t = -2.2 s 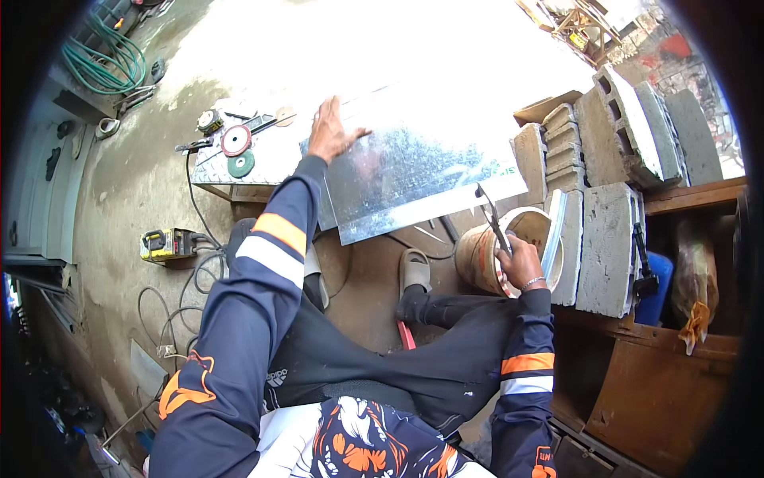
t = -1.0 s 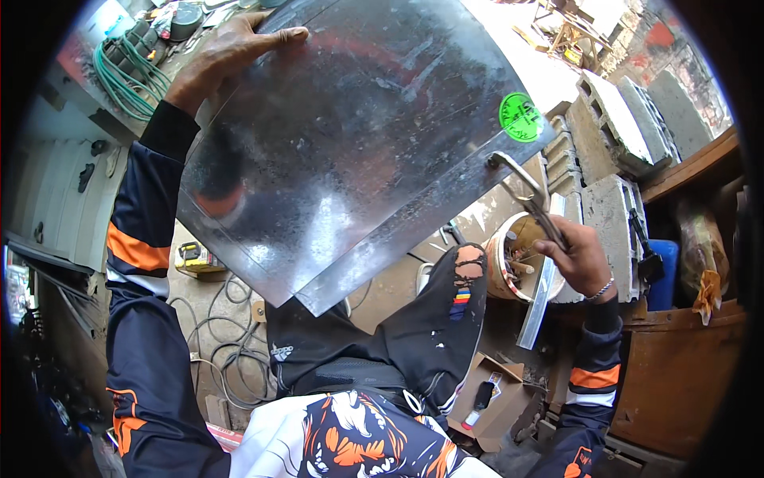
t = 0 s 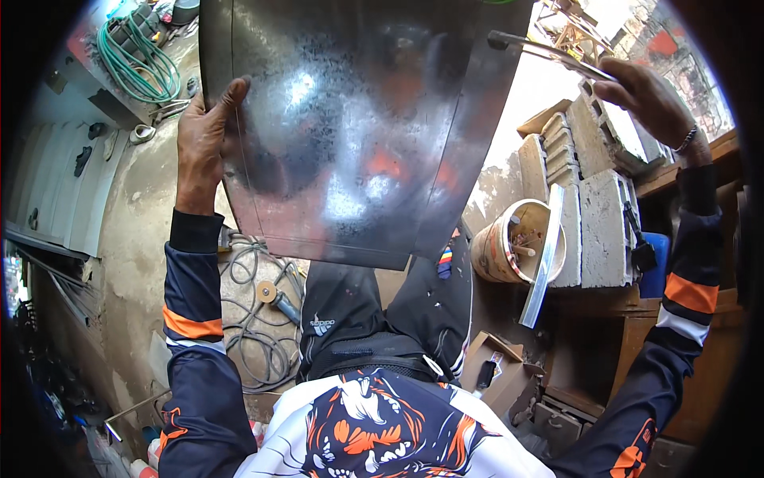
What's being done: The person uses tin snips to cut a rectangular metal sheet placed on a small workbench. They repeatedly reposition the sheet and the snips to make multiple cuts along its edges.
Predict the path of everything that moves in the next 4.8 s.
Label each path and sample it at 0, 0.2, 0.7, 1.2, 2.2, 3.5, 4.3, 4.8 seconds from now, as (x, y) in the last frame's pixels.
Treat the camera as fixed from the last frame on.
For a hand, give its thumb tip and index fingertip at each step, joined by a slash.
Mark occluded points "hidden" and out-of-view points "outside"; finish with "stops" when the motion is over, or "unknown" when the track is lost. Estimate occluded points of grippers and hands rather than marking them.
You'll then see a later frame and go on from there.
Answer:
shiny metal sheet with green sticker: (358, 119) (387, 115) (430, 101) (437, 104) (427, 101) (439, 102) (387, 147) (411, 177)
locking C-clamp pliers: (563, 60) (598, 71) (621, 136) (620, 167) (610, 161) (609, 131) (463, 211) (447, 246)
left hand: (242, 82)/(241, 85) (276, 78)/(275, 77) (331, 104)/(334, 98) (345, 69)/(338, 69) (327, 71)/(318, 80) (361, 17)/(344, 29) (415, 88)/(402, 71) (424, 140)/(419, 124)
right hand: (600, 87)/(603, 70) (631, 102)/(635, 86) (639, 163)/(647, 151) (637, 190)/(651, 194) (621, 195)/(639, 187) (635, 167)/(638, 158) (468, 247)/(478, 251) (443, 268)/(451, 274)

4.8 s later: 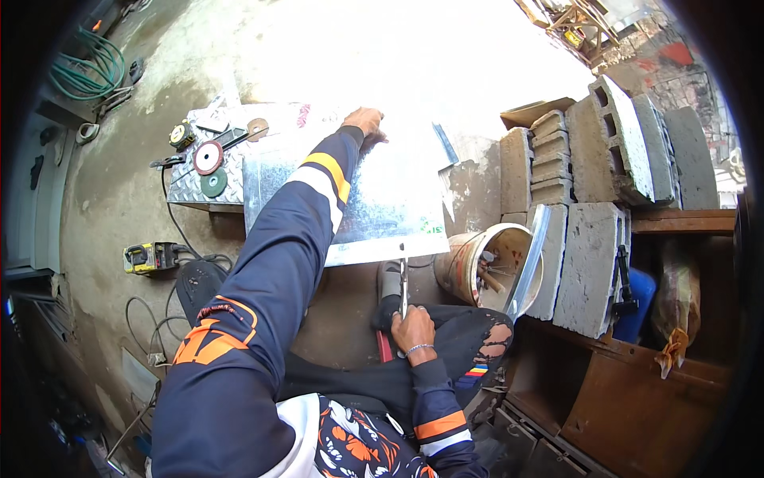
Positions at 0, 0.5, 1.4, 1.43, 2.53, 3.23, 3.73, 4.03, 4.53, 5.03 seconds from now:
shiny metal sheet with green sticker: (364, 185) (360, 189) (322, 197) (322, 197) (322, 197) (322, 197) (322, 197) (322, 197) (328, 182) (336, 171)
locking C-clamp pliers: (403, 283) (398, 273) (394, 261) (395, 262) (363, 263) (362, 265) (353, 245) stops
left hand: (382, 139)/(377, 115) (376, 148)/(374, 120) (398, 305)/(403, 306) (395, 304)/(400, 305) (360, 280)/(372, 294) (365, 278)/(364, 289) (356, 260)/(350, 271) (356, 259)/(353, 272) (325, 205)/(320, 182) (329, 196)/(332, 171)
right hand: (397, 313)/(407, 316) (392, 302)/(401, 305) (387, 288)/(402, 289) (384, 288)/(399, 288) (356, 287)/(360, 286) (351, 290)/(366, 284) (344, 274)/(358, 258) (345, 269)/(358, 255) (349, 275)/(365, 243) (352, 279)/(372, 244)

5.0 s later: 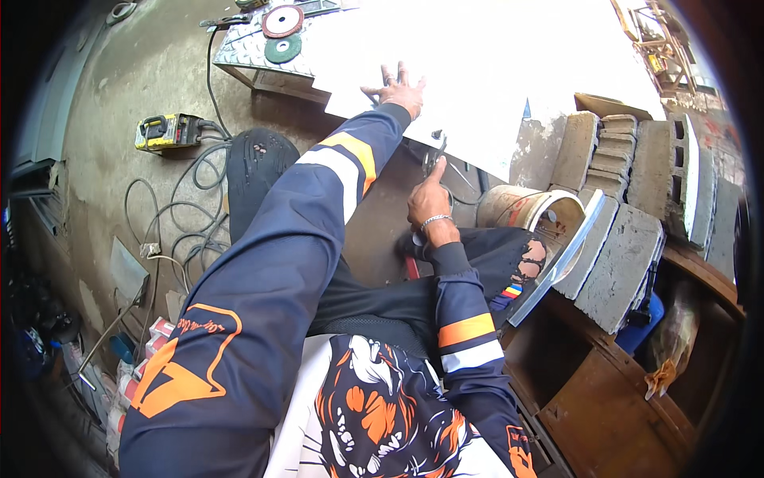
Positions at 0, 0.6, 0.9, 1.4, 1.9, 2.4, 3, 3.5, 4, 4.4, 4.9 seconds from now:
shiny metal sheet with green sticker: (432, 78) (442, 79) (433, 85) (431, 90) (426, 79) (425, 81) (421, 80) (417, 80) (416, 76) (415, 80) (414, 85)
locking C-clamp pliers: (432, 159) (435, 156) (406, 164) (374, 158) (363, 159) (357, 156) (359, 159) (361, 163) (351, 148) (346, 153) (349, 157)
left hand: (414, 100)/(422, 77) (419, 111)/(420, 82) (404, 182)/(393, 199) (359, 187)/(363, 164) (332, 189)/(328, 180) (323, 186)/(321, 175) (355, 186)/(337, 187) (342, 205)/(354, 178) (341, 183)/(341, 166) (342, 183)/(333, 176) (353, 169)/(334, 179)
right hand: (419, 192)/(450, 162) (421, 189)/(451, 160) (385, 188)/(417, 165) (438, 158)/(440, 153) (432, 129)/(456, 113) (431, 125)/(456, 109) (430, 124)/(455, 109) (432, 125)/(458, 111) (433, 108)/(462, 99) (420, 92)/(444, 79) (416, 90)/(439, 75)

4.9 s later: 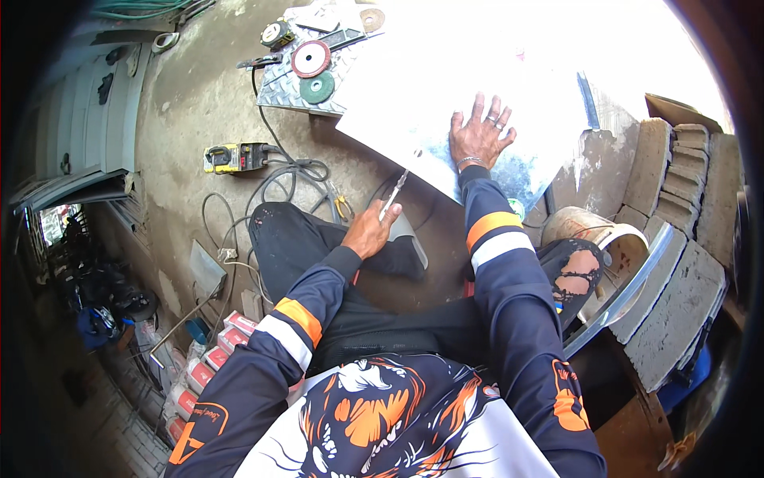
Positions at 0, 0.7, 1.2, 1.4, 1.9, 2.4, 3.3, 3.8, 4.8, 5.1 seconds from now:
locking C-clamp pliers: (394, 191) (398, 183) (393, 186) (391, 186) (391, 188) (389, 178) (379, 180) (378, 176) (382, 171) (381, 169)
left hand: (396, 206)/(382, 211) (390, 200)/(378, 216) (389, 204)/(378, 217) (378, 215)/(366, 205) (372, 222)/(369, 207) (371, 201)/(362, 185) (371, 213)/(374, 196) (375, 201)/(368, 195) (373, 186)/(364, 194) (374, 185)/(364, 200)

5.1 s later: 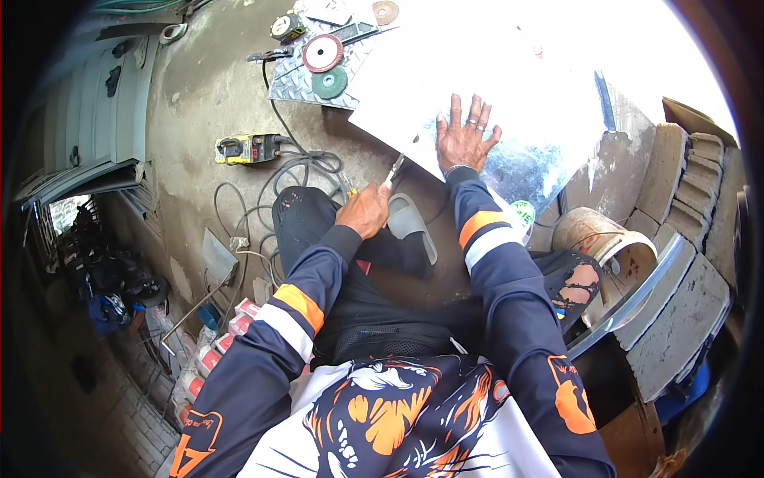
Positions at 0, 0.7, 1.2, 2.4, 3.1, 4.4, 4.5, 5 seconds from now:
left hand: (387, 185)/(378, 199) (391, 190)/(375, 191) (376, 204)/(376, 195) (380, 214)/(384, 203) (391, 214)/(389, 204) (400, 185)/(388, 198) (399, 185)/(389, 198) (404, 186)/(391, 212)
right hand: (443, 119)/(459, 96) (442, 118)/(461, 95) (468, 116)/(483, 93) (475, 120)/(484, 95) (509, 135)/(509, 109) (455, 120)/(475, 94) (455, 123)/(473, 95) (453, 127)/(468, 98)

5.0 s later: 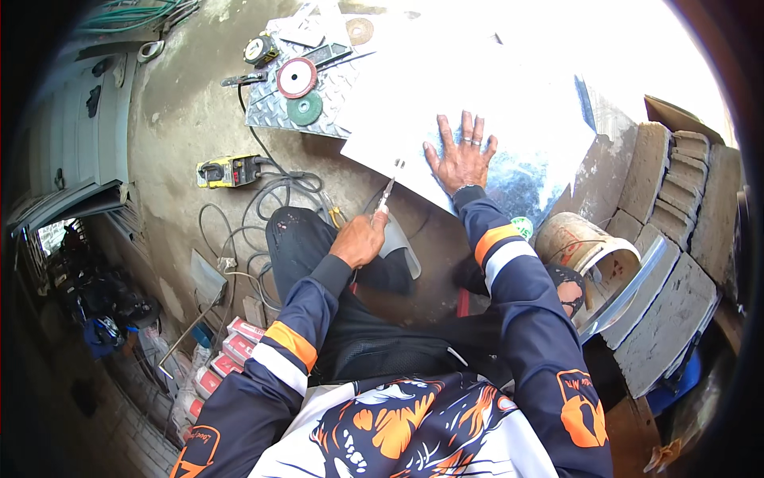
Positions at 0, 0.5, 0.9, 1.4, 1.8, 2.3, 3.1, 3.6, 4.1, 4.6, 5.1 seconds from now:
shiny metal sheet with green sticker: (466, 122) (469, 118) (468, 121) (468, 131) (464, 129) (463, 129) (477, 117) (484, 128) stops
left hand: (383, 210)/(372, 233) (379, 224)/(365, 216) (369, 225)/(364, 221) (368, 220)/(366, 217) (381, 217)/(371, 213) (380, 228)/(382, 218) (382, 219)/(376, 213) (386, 220)/(378, 208) (391, 218)/(380, 216) (386, 205)/(379, 219) (382, 203)/(380, 226)
right hand: (429, 145)/(444, 115) (430, 142)/(445, 112) (439, 145)/(450, 113) (458, 154)/(459, 121) (458, 153)/(457, 119) (460, 161)/(462, 125) (556, 157)/(571, 163) (480, 121)/(504, 92) (443, 127)/(458, 99) (443, 126)/(457, 99) (430, 135)/(448, 103)

